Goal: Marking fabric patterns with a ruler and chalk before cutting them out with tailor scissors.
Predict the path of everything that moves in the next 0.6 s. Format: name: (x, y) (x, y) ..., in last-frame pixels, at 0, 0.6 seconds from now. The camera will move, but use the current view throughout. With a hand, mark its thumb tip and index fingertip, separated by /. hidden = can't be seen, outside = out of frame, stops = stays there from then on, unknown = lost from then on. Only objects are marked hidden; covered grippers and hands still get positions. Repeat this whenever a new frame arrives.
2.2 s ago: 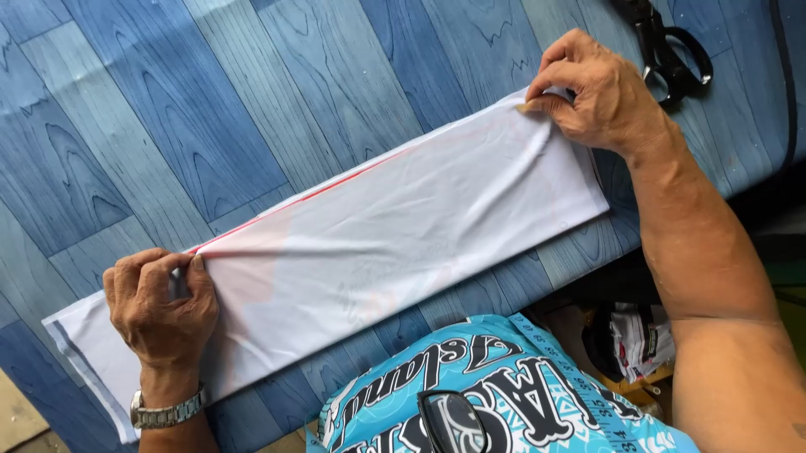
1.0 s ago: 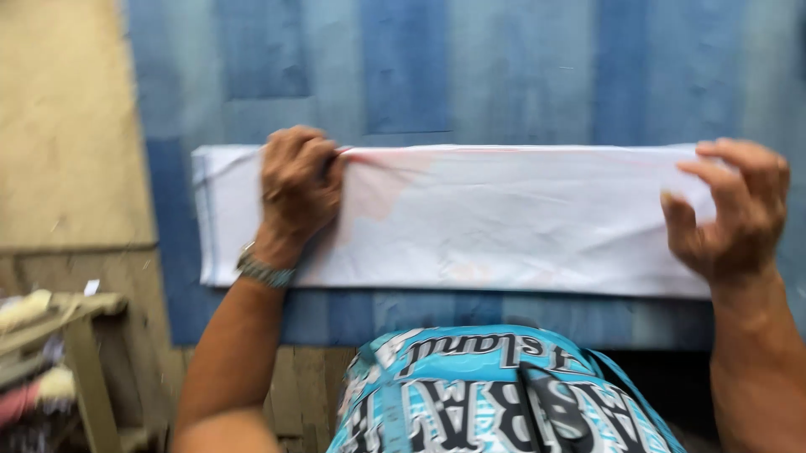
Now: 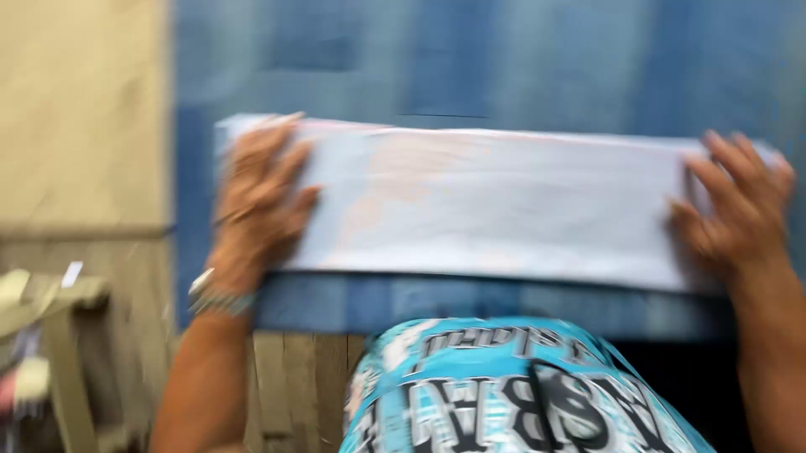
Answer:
left hand: (314, 185)/(308, 147) (288, 141)/(283, 105)
right hand: (674, 204)/(690, 165) (650, 235)/(671, 191)

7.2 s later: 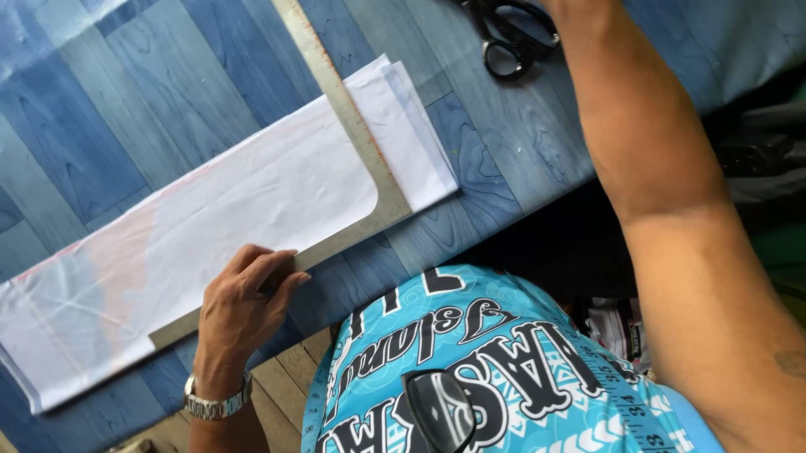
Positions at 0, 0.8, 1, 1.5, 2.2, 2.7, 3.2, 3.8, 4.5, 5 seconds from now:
metal L-square ruler: (388, 204) (391, 206) (393, 205) (384, 216) (380, 217) (370, 224) (376, 219) (399, 237) (399, 197) (398, 200)
orange tailor's chalk: hidden (429, 136) (437, 180) (458, 198) (461, 199) (477, 181) (487, 174) (516, 197) (463, 208) (383, 120)
left hand: (306, 276)/(294, 256) (303, 272)/(301, 253) (305, 269)/(303, 254) (303, 278)/(299, 262) (292, 275)/(291, 266) (296, 265)/(302, 268) (295, 261)/(305, 259) (309, 287)/(313, 281) (364, 234)/(373, 213) (391, 199)/(366, 124)
right hand: (452, 20)/(431, 11) (418, 149)/(403, 122) (424, 183)/(411, 168) (436, 193)/(428, 182) (434, 190)/(430, 183) (449, 176)/(448, 169) (458, 171)/(461, 160) (489, 185)/(485, 184) (456, 215)/(455, 196) (377, 122)/(389, 121)

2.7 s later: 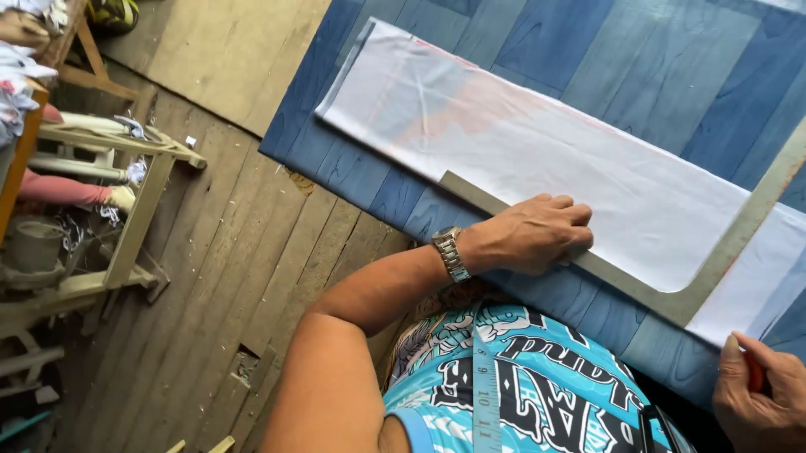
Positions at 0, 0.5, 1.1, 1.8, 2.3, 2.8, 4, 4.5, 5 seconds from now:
metal L-square ruler: (684, 306) (682, 305) (697, 341) (700, 310) (702, 313) (700, 313) (711, 308) (710, 307) (704, 307)
orange tailor's chalk: (754, 372) (758, 375) (763, 418) (754, 383) (792, 267) (764, 261) (773, 288) (751, 284) (739, 281)
left hand: (571, 250)/(569, 256) (562, 244)/(572, 251) (563, 273)/(575, 276) (645, 297)/(676, 297) (693, 304)/(770, 250) (698, 306)/(770, 246) (697, 307)/(738, 270) (695, 305)/(734, 266) (690, 305)/(729, 267)
right hand: (733, 340)/(739, 336) (735, 343)/(746, 340) (747, 383)/(746, 378) (744, 381)/(757, 369) (791, 263)/(791, 271) (756, 259)/(754, 287) (773, 290)/(778, 286) (763, 287)/(757, 282) (764, 300)/(737, 280)

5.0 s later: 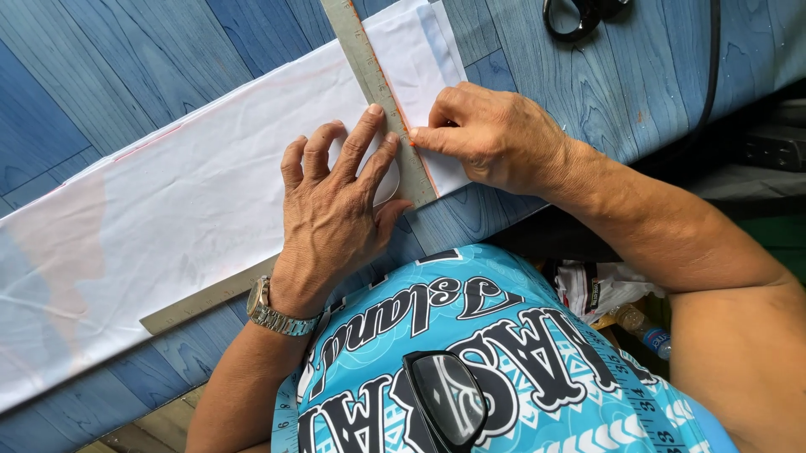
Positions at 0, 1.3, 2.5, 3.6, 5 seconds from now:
metal L-square ruler: (417, 189) (368, 160) (391, 140) stops
orange tailor's chalk: (414, 135) (459, 105) (409, 117) outside (430, 87)
left hand: (409, 198)/(392, 138) (357, 190)/(347, 152) (374, 165)/(380, 136) (374, 167)/(383, 135) (371, 160)/(382, 129)
right hand: (445, 126)/(411, 136) (453, 118)/(463, 107) (408, 119)/(394, 105) outside (427, 97)/(427, 80)

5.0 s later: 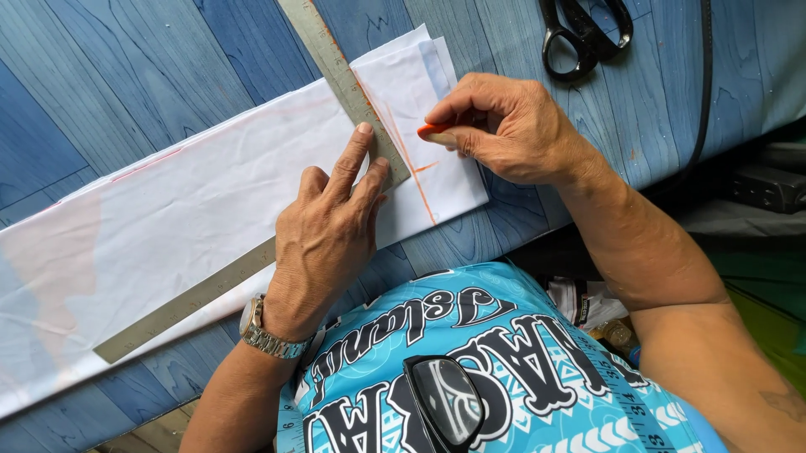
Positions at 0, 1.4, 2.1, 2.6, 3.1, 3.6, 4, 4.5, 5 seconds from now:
metal L-square ruler: (392, 169) (390, 171) (390, 170) (390, 170) (390, 171) (390, 170) (391, 170) (393, 173) (393, 196)
orange tailor's chalk: (432, 130) (377, 89) (373, 89) (373, 89) (371, 88) (372, 91) (368, 98) hidden hidden
left hand: (371, 192)/(383, 165) (368, 191)/(380, 164) (368, 192)/(381, 163) (357, 194)/(378, 171) (357, 195)/(379, 169) (357, 195)/(379, 171) (354, 197)/(380, 170) (373, 196)/(387, 179) (377, 224)/(378, 191)
right hand: (429, 139)/(429, 122) (373, 82)/(373, 85) (373, 80)/(373, 83) (373, 80)/(374, 85) (378, 73)/(372, 81) (371, 83)/(373, 86) (386, 81)/(370, 91) (406, 65)/(420, 77) (511, 208)/(515, 195)

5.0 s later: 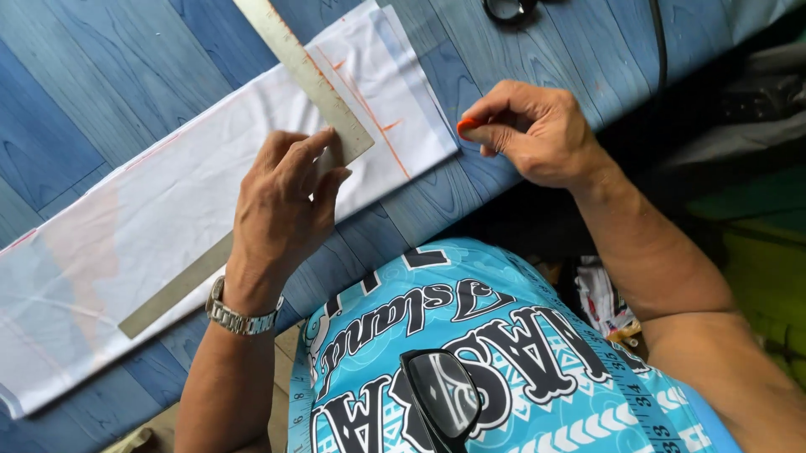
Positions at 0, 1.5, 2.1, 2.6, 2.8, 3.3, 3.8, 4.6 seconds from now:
metal L-square ruler: (351, 140) (386, 177) (385, 175) (383, 177) (382, 178) (341, 145) (358, 139) (363, 139)
orange tailor's chalk: hidden (448, 149) (382, 135) (379, 132) (401, 101) (427, 99) (376, 115) (375, 120)
left hand: (342, 170)/(334, 134) (366, 198)/(378, 177) (365, 197)/(373, 173) (362, 191)/(370, 175) (359, 200)/(371, 178) (330, 174)/(328, 144) (344, 166)/(344, 137) (347, 169)/(349, 143)
right hand: (464, 136)/(464, 122) (443, 148)/(442, 139) (382, 130)/(387, 126) (396, 122)/(380, 133) (419, 95)/(414, 102) (424, 116)/(422, 97) (371, 122)/(377, 115) (375, 127)/(383, 122)

